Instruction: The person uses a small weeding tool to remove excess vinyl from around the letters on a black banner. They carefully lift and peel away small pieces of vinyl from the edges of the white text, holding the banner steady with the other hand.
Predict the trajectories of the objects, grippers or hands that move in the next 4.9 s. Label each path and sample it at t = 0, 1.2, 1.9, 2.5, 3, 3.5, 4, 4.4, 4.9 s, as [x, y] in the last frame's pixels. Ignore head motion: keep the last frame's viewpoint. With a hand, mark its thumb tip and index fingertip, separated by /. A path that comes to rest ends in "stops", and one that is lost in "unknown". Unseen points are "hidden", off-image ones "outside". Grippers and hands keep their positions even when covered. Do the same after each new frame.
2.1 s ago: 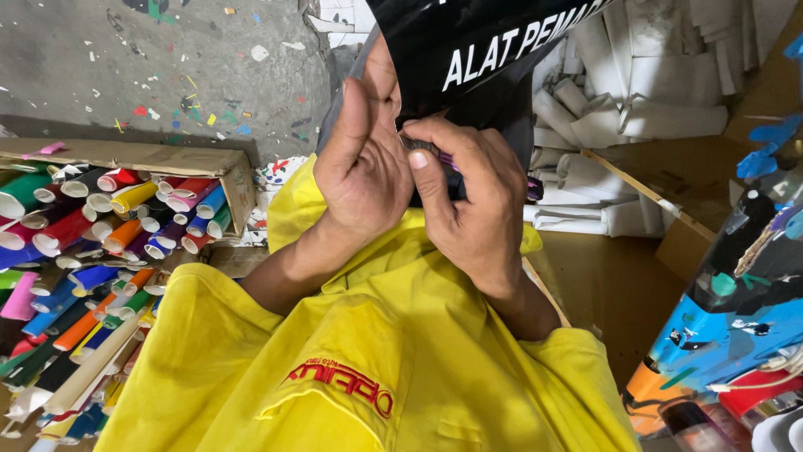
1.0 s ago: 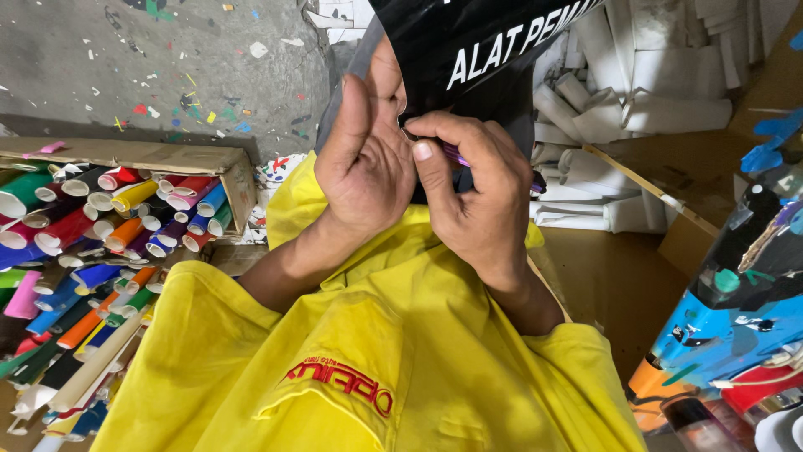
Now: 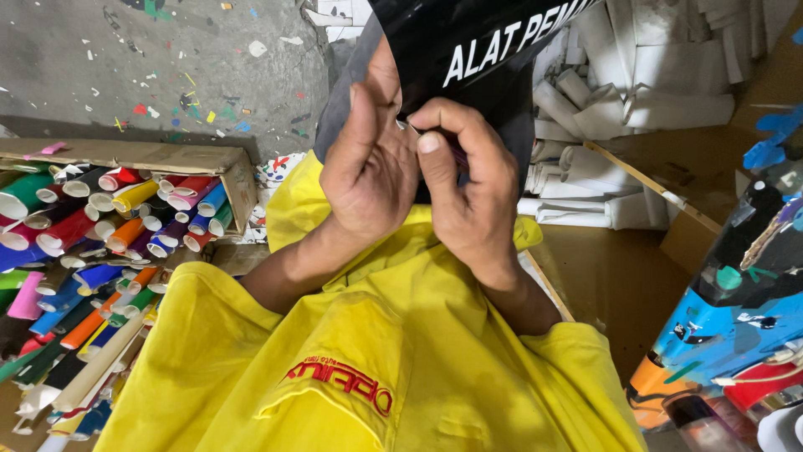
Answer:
black vinyl sheet with white lettering: [481, 40] [493, 40] [486, 36] [487, 38] [488, 36] [487, 36] [482, 21] [469, 22] [472, 24]
purple craft knife: [460, 161] [466, 155] [461, 147] [461, 148] [464, 124] [472, 117] [481, 108] [473, 105] [470, 98]
left hand: [348, 86]/[407, 32] [347, 89]/[417, 43] [351, 88]/[414, 38] [354, 91]/[416, 40] [398, 100]/[397, 39] [409, 95]/[393, 32] [404, 91]/[394, 44] [397, 81]/[384, 38] [392, 77]/[381, 36]
right hand: [426, 133]/[422, 123] [424, 141]/[432, 118] [426, 127]/[423, 114] [426, 129]/[423, 112] [435, 110]/[426, 101] [453, 106]/[441, 86] [430, 91]/[450, 71] [436, 80]/[438, 64] [439, 76]/[438, 65]

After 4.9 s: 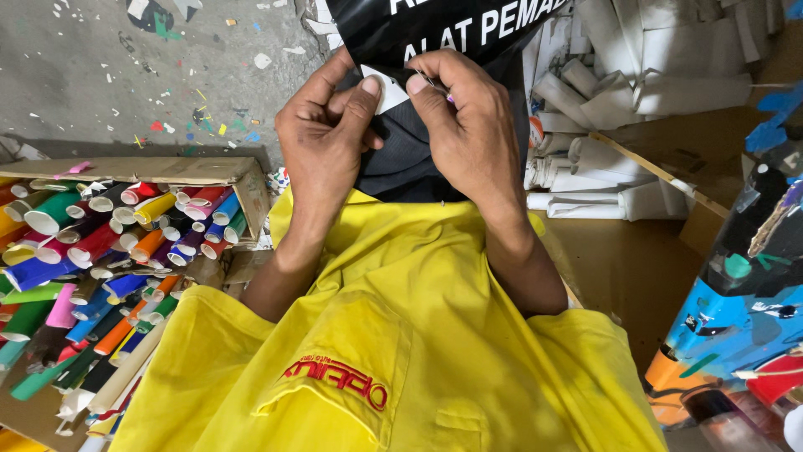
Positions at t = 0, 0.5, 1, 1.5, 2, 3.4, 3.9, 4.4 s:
black vinyl sheet with white lettering: [445, 25] [454, 1] outside outside outside outside outside outside
purple craft knife: [449, 99] [442, 90] [435, 89] [445, 74] [449, 81] [454, 98] [462, 74] [473, 64]
left hand: [372, 84]/[359, 44] [368, 79]/[371, 79] [368, 78]/[370, 86] [374, 83]/[366, 89] [373, 82]/[321, 36] [375, 85]/[377, 57] [373, 84]/[369, 73] [366, 84]/[362, 76]
right hand: [415, 79]/[415, 69] [412, 82]/[408, 71] [413, 75]/[413, 66] [422, 62]/[418, 65] [420, 63]/[412, 59] [408, 87]/[399, 77] [435, 65]/[455, 56] [397, 63]/[403, 48]

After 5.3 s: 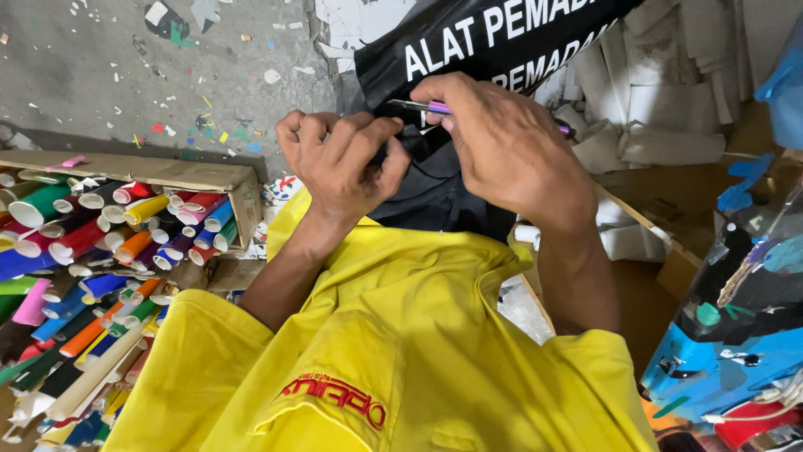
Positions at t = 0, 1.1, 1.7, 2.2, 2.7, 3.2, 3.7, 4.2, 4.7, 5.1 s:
black vinyl sheet with white lettering: [489, 48] [495, 54] [495, 71] [487, 77] [487, 77] [487, 78] [470, 68] [445, 71] [475, 78] [498, 78]
purple craft knife: [479, 116] [464, 122] [454, 119] [453, 130] [452, 120] [486, 115] [492, 85] [470, 67] [451, 73] [424, 70]
left hand: [392, 133]/[394, 122] [386, 138]/[383, 132] [367, 138]/[372, 134] [369, 135]/[366, 131] [373, 128]/[360, 132] [373, 121]/[352, 131] [376, 124]/[356, 130] [377, 130]/[362, 130] [375, 131]/[362, 130] [370, 130]/[361, 130]
right hand: [447, 114]/[425, 86] [455, 133]/[413, 93] [444, 137]/[417, 98] [433, 148]/[406, 104] [433, 136]/[396, 98] [470, 127]/[422, 105] [474, 112]/[408, 99] [467, 106]/[408, 88] [408, 100]/outside [380, 97]/outside

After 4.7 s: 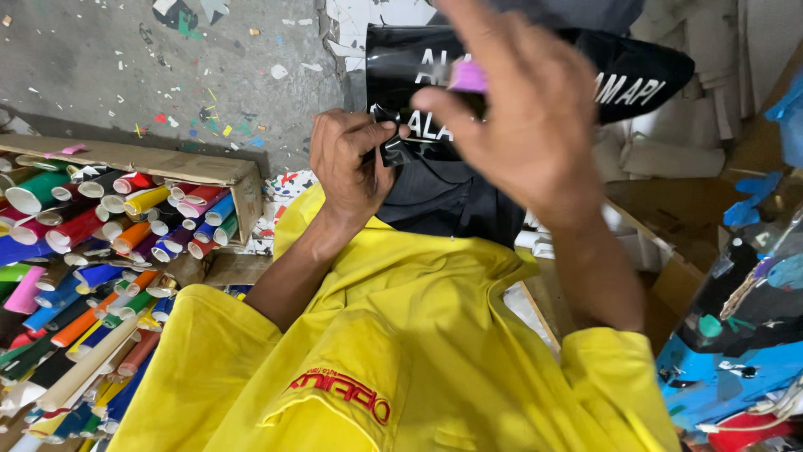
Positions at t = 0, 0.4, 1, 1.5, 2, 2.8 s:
black vinyl sheet with white lettering: [496, 82] [520, 83] [521, 83] [528, 95] [525, 95] [535, 91]
purple craft knife: [477, 75] [447, 72] [449, 53] [484, 197] [476, 201] [484, 226]
left hand: [393, 130]/[382, 128] [388, 128]/[381, 127] [413, 158]/[403, 159] [436, 154]/[406, 146] [443, 158]/[411, 128] [477, 166]/[434, 102]
right hand: [431, 100]/[454, 1] [401, 96]/outside [419, 67]/outside [438, 200]/[453, 140] [439, 193]/[458, 149] [459, 208]/[466, 181]

